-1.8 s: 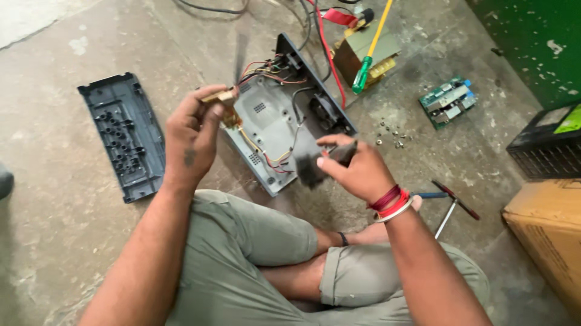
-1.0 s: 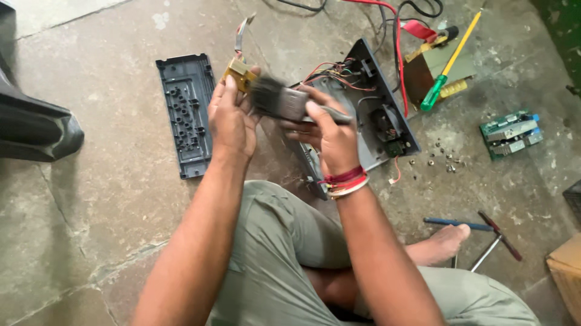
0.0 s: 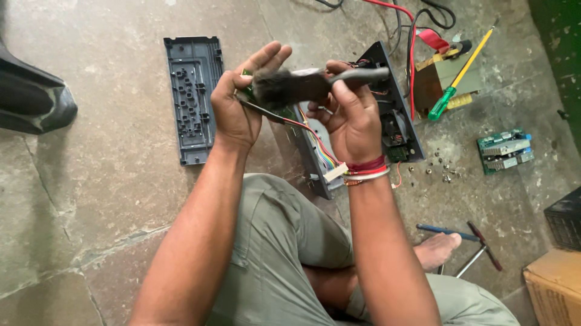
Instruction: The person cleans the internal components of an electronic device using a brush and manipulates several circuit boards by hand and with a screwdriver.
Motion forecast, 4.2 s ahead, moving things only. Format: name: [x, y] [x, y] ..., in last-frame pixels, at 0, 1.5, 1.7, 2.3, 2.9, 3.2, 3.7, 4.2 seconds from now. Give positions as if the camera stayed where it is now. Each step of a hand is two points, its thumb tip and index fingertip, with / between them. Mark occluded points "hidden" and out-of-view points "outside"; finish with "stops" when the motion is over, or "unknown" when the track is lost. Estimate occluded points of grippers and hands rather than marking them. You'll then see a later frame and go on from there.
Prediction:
black-bristled paintbrush: [309, 86] [388, 232] stops
long yellow and green LED circuit board with cable: [249, 85] [271, 139] [300, 126] [285, 118] [317, 142] [334, 141] [353, 141] [345, 151]
open metal device chassis with fan and wires: [356, 122] [340, 137] [348, 129] [353, 119] [363, 111] stops
left hand: [241, 76]/[276, 45] [265, 123]/[273, 124] [277, 113]/[284, 114] [264, 124]/[268, 115] [302, 158]/[302, 157] [272, 141]/[266, 141] [355, 208]/[348, 200] [312, 189]/[302, 190]
right hand: [342, 86]/[334, 69] [322, 200]/[330, 193] [326, 197]/[332, 191] [349, 173]/[347, 164] [340, 182]/[336, 166] [356, 162]/[352, 154] [397, 155]/[390, 150] [381, 154]/[375, 147]

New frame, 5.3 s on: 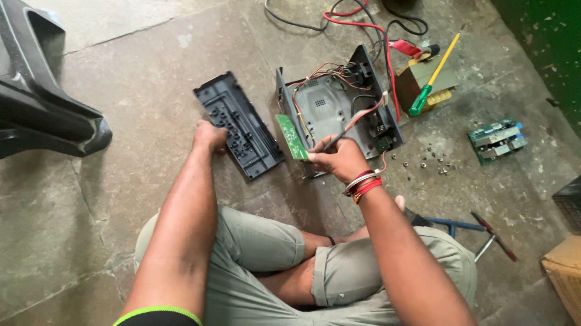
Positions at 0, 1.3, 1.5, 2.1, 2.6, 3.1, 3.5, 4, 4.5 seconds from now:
long yellow and green LED circuit board with cable: [291, 137] [286, 109] [286, 109] [291, 110] [303, 111] [305, 124] stops
dark grey plastic front panel: [239, 126] [275, 132] [274, 131] [278, 131] [278, 133] [276, 135] stops
left hand: [222, 130]/[214, 131] [245, 123]/[251, 125] [246, 123]/[252, 125] [254, 126]/[257, 126] [254, 131]/[250, 123] stops
right hand: [311, 156]/[314, 153] [313, 137]/[310, 128] [312, 136]/[308, 127] [316, 135]/[307, 126] [334, 132]/[327, 129] [331, 142]/[327, 129] [326, 134]/[328, 130] [321, 126]/[323, 122] [317, 130]/[323, 129]

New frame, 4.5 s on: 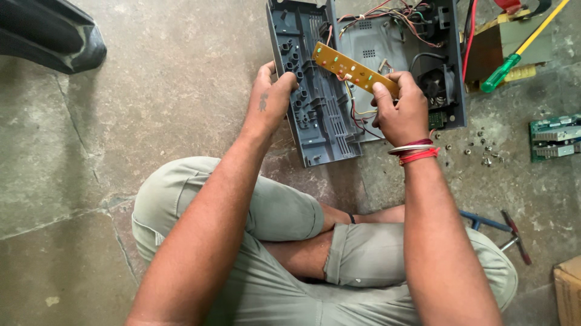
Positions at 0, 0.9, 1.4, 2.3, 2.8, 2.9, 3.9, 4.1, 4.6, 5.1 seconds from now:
long yellow and green LED circuit board with cable: [356, 72] [353, 70] [386, 54] [350, 64] stops
right hand: [376, 84]/[382, 83] [382, 90]/[384, 81] [410, 85]/[394, 78] [377, 96]/[366, 89] [373, 100]/[357, 91] [373, 100]/[358, 92] [373, 94]/[364, 89] stops

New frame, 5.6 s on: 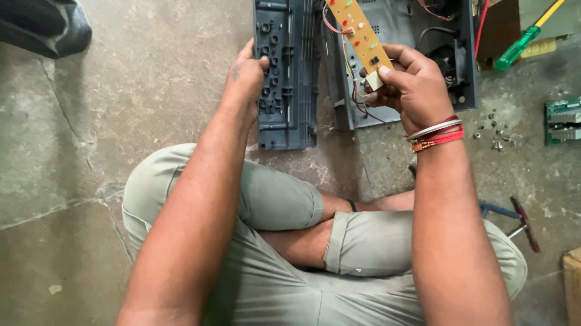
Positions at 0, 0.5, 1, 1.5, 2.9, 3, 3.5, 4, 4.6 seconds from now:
long yellow and green LED circuit board with cable: [358, 33] [359, 36] [355, 37] [367, 60] [372, 37] [371, 36] [375, 41] stops
left hand: [266, 62]/[264, 34] [267, 74]/[265, 50] [267, 75]/[263, 54] [270, 71]/[262, 69] [364, 81]/[367, 74] [365, 79]/[367, 74] [362, 82]/[367, 74] [360, 83]/[367, 74] [364, 81]/[368, 72]
right hand: [384, 69]/[376, 52] [385, 71]/[376, 54] [383, 72]/[374, 54] [390, 106]/[382, 84] [380, 97]/[373, 90] stops

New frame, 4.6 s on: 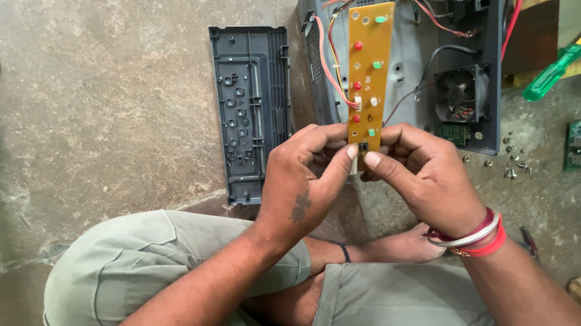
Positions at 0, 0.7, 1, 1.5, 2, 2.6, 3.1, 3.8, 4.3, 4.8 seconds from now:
long yellow and green LED circuit board with cable: [369, 84] [378, 84] [378, 86] [381, 82] [380, 82] [381, 79] [373, 80] [345, 93] [344, 89] [342, 88]
left hand: [352, 149]/[357, 133] [351, 149]/[356, 128] [351, 150]/[357, 130] [353, 151]/[355, 129] [356, 153]/[354, 128] [354, 154]/[356, 127] [354, 155]/[354, 131] [351, 162]/[340, 153] [260, 91]/[308, 135] [209, 65]/[307, 87]

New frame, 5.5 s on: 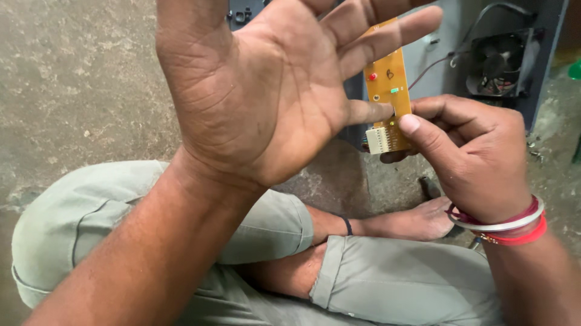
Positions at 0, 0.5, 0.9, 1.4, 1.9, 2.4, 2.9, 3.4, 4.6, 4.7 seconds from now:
long yellow and green LED circuit board with cable: [386, 77] [393, 74] [417, 39] [402, 18] [423, 14] [369, 31] [359, 10] outside outside outside
dark grey plastic front panel: [243, 15] [243, 15] [243, 15] [243, 15] [273, 54] [274, 43] [191, 3] outside [327, 1] outside
left hand: [181, 1]/outside outside outside [380, 41]/[364, 57] [236, 53]/[209, 25] [239, 36]/[226, 32] outside/[185, 15] outside outside outside
right hand: [407, 121]/[398, 115] [417, 117]/[408, 109] [436, 100]/[413, 96] [403, 117]/[399, 80] [450, 89]/[420, 67] [435, 72]/[392, 71] [423, 50]/[363, 63] [422, 55]/[384, 47] [494, 19]/[433, 9] [489, 16]/[436, 6]

